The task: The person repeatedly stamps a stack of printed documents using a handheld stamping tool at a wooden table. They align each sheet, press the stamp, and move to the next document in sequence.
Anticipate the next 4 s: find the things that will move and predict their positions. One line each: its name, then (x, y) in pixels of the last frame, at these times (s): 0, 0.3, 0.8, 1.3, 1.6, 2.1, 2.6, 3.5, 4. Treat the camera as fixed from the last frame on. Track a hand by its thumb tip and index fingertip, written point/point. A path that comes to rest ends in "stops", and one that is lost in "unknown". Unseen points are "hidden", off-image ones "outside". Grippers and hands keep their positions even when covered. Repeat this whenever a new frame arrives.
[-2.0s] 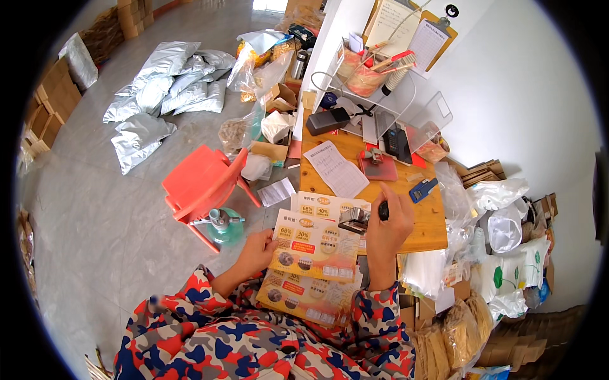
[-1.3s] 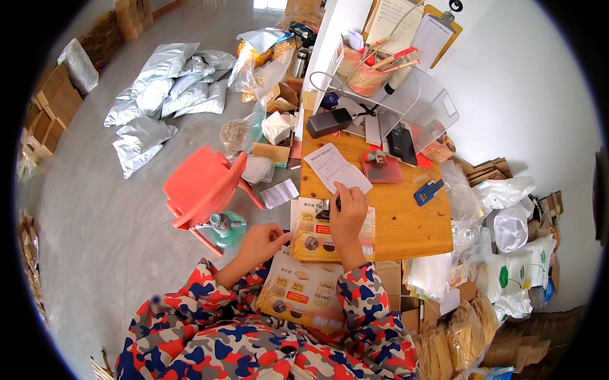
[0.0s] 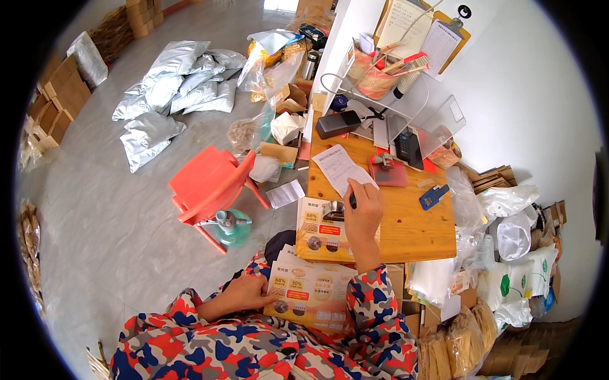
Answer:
metal hand stamp with black handle: (341, 208) (335, 207) (375, 223) (356, 214) (338, 208) (359, 211) (373, 225) (344, 209) (379, 239)
yellow printed sheet: (336, 231) (336, 231) (334, 231) (312, 279) (308, 294) (312, 297) (312, 297) hidden hidden
yellow printed sheet: hidden hidden hidden (335, 231) (335, 231) (336, 230) (323, 237) (312, 294) (312, 294)
left hand: (274, 299)/(260, 292) (294, 238)/(285, 244) (296, 232)/(292, 237) (273, 278)/(271, 278) (271, 287)/(260, 287) (303, 232)/(296, 236) (284, 242)/(280, 243) (306, 229)/(297, 238) (294, 230)/(292, 236)
right hand: (351, 190)/(352, 180) (343, 195)/(344, 184) (395, 202)/(399, 188) (371, 191)/(372, 178) (349, 189)/(351, 178) (377, 190)/(381, 177) (391, 205)/(395, 192) (359, 190)/(358, 182) (398, 218)/(402, 207)

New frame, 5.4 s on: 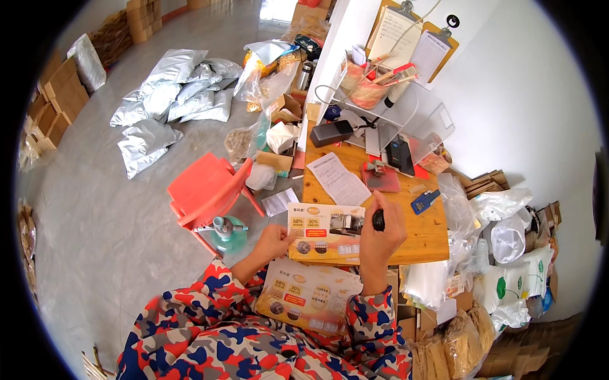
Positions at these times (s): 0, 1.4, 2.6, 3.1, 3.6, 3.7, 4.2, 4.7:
metal hand stamp with black handle: (357, 223) (342, 214) (329, 215) (334, 213) (365, 240) (368, 242) (365, 233) (326, 215)
yellow printed sheet: (328, 233) (309, 296) hidden hidden hidden hidden hidden hidden
yellow printed sheet: hidden (332, 234) (303, 298) (308, 297) (308, 297) (308, 297) hidden hidden
yellow printed sheet: hidden hidden (329, 235) (329, 235) (324, 234) (321, 235) (314, 276) (306, 297)
left hand: (294, 237)/(290, 244) (298, 232)/(291, 239) (278, 282)/(264, 284) (299, 234)/(292, 243) (290, 234)/(287, 239) (288, 232)/(285, 233) (279, 266)/(279, 266) (278, 256)/(270, 259)
right hand: (374, 204)/(377, 193) (358, 195)/(361, 183) (339, 195)/(339, 185) (348, 194)/(349, 184) (384, 218)/(386, 206) (387, 221)/(390, 209) (381, 211)/(384, 202) (335, 198)/(334, 187)

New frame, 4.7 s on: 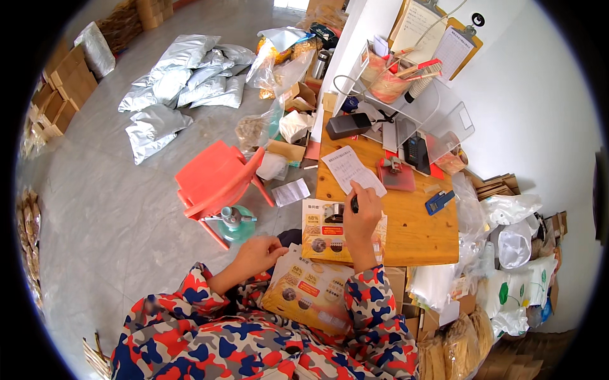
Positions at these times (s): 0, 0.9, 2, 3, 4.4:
metal hand stamp with black handle: (341, 211) (386, 255) (344, 212) (385, 252) (392, 260)
yellow printed sheet: (340, 232) (338, 233) (316, 297) (316, 297) hidden
yellow printed sheet: hidden hidden (341, 233) (340, 232) (322, 299)
left hand: (288, 250)/(280, 253) (303, 229)/(299, 232) (298, 244)/(286, 246) (305, 230)/(298, 233) (290, 242)/(288, 243)
right hand: (351, 193)/(351, 183) (409, 233)/(413, 224) (355, 196)/(357, 187) (407, 231)/(412, 219) (412, 241)/(416, 233)

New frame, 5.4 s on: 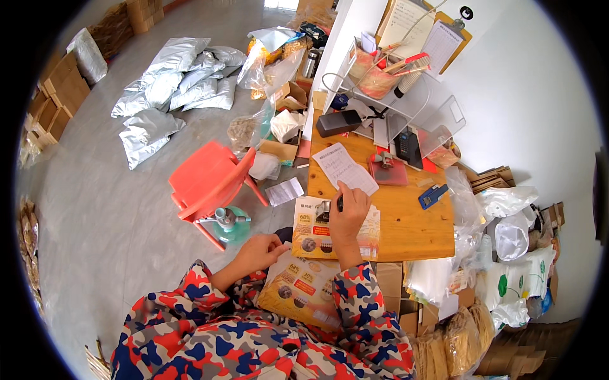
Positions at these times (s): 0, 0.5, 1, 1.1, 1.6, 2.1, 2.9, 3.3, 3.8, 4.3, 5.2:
metal hand stamp with black handle: (329, 208) (378, 220) (367, 223) (361, 215) (337, 207) (374, 233) (340, 207) (346, 207) (395, 252) (377, 256) (339, 208)
yellow printed sheet: (329, 230) (335, 229) (316, 270) (312, 293) (309, 293) (309, 293) hidden hidden hidden hidden hidden
yellow printed sheet: hidden hidden (338, 229) (338, 229) (338, 229) (336, 230) (309, 287) (308, 275) (316, 288) (309, 288) hidden
yellow printed sheet: hidden hidden hidden hidden hidden hidden (338, 229) (338, 229) (338, 229) (335, 230) (308, 292)
left hand: (289, 250)/(278, 249) (303, 227)/(295, 234) (284, 268)/(282, 266) (283, 284)/(279, 280) (301, 237)/(288, 241) (302, 229)/(294, 237) (276, 289)/(271, 285) (273, 281)/(272, 278) (291, 275)/(272, 276) (302, 230)/(296, 234) (281, 281)/(270, 278)
right hand: (340, 193)/(340, 183) (400, 198)/(404, 186) (385, 198)/(387, 189) (375, 191)/(377, 182) (348, 193)/(350, 184) (393, 210)/(396, 200) (352, 186)/(354, 177) (361, 190)/(364, 178) (420, 231)/(423, 221) (396, 239)/(401, 229) (349, 189)/(350, 179)

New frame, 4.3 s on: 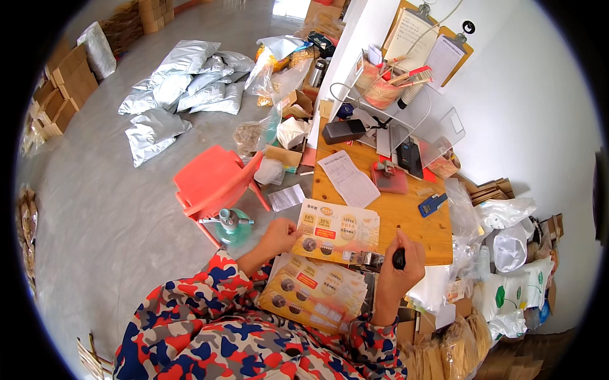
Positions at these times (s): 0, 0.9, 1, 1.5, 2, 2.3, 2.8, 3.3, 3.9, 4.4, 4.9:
metal hand stamp with black handle: (376, 258) (339, 212) (335, 212) (370, 236) (369, 230) (341, 212) (347, 209) (366, 243) (367, 250) stops
yellow printed sheet: (335, 234) (308, 294) (309, 295) (309, 295) hidden hidden hidden hidden hidden hidden hidden
yellow printed sheet: hidden (335, 233) (335, 233) (335, 233) (320, 265) (311, 298) stops
left hand: (303, 234)/(296, 238) (281, 283)/(269, 281) (287, 264)/(274, 264) (304, 230)/(297, 237) (285, 261)/(282, 261) (283, 296)/(272, 294) (311, 231)/(297, 237) (306, 231)/(297, 237) (300, 232)/(294, 238) (295, 231)/(290, 235) (293, 232)/(287, 239)
right hand: (395, 242)/(400, 232) (350, 194)/(351, 185) (346, 197)/(348, 187) (393, 215)/(395, 205) (384, 208)/(388, 198) (353, 193)/(355, 183) (365, 191)/(368, 180) (385, 223)/(390, 212) (385, 231)/(389, 222) (389, 234)/(393, 224) (391, 234)/(395, 226)

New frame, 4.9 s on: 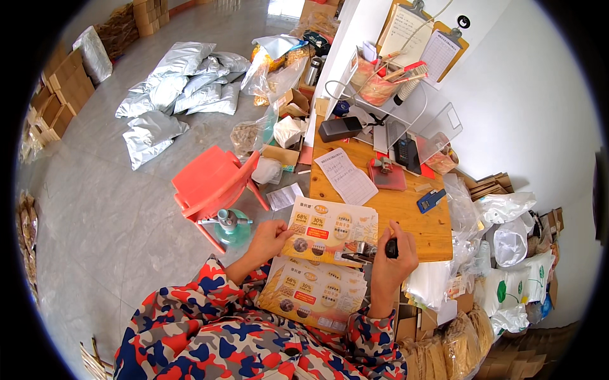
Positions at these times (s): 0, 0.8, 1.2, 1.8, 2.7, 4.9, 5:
metal hand stamp with black handle: (368, 251) (366, 251) (350, 220) (340, 211) (369, 234) (329, 212) (331, 210)
yellow printed sheet: (329, 233) (326, 253) (313, 294) (309, 297) (309, 297) hidden hidden
yellow printed sheet: hidden (338, 225) (338, 225) (338, 225) (325, 264) hidden hidden
yellow printed sheet: hidden hidden hidden hidden (337, 224) (309, 280) (311, 280)
left hand: (292, 231)/(286, 238) (291, 252)/(286, 257) (281, 293)/(276, 283) (307, 234)/(296, 239) (291, 268)/(290, 266) (276, 285)/(270, 281) (276, 284)/(271, 280)
right hand: (390, 232)/(394, 223) (386, 232)/(390, 222) (363, 202)/(365, 192) (355, 196)/(356, 187) (385, 214)/(388, 205) (336, 197)/(338, 188) (339, 195)/(341, 186)

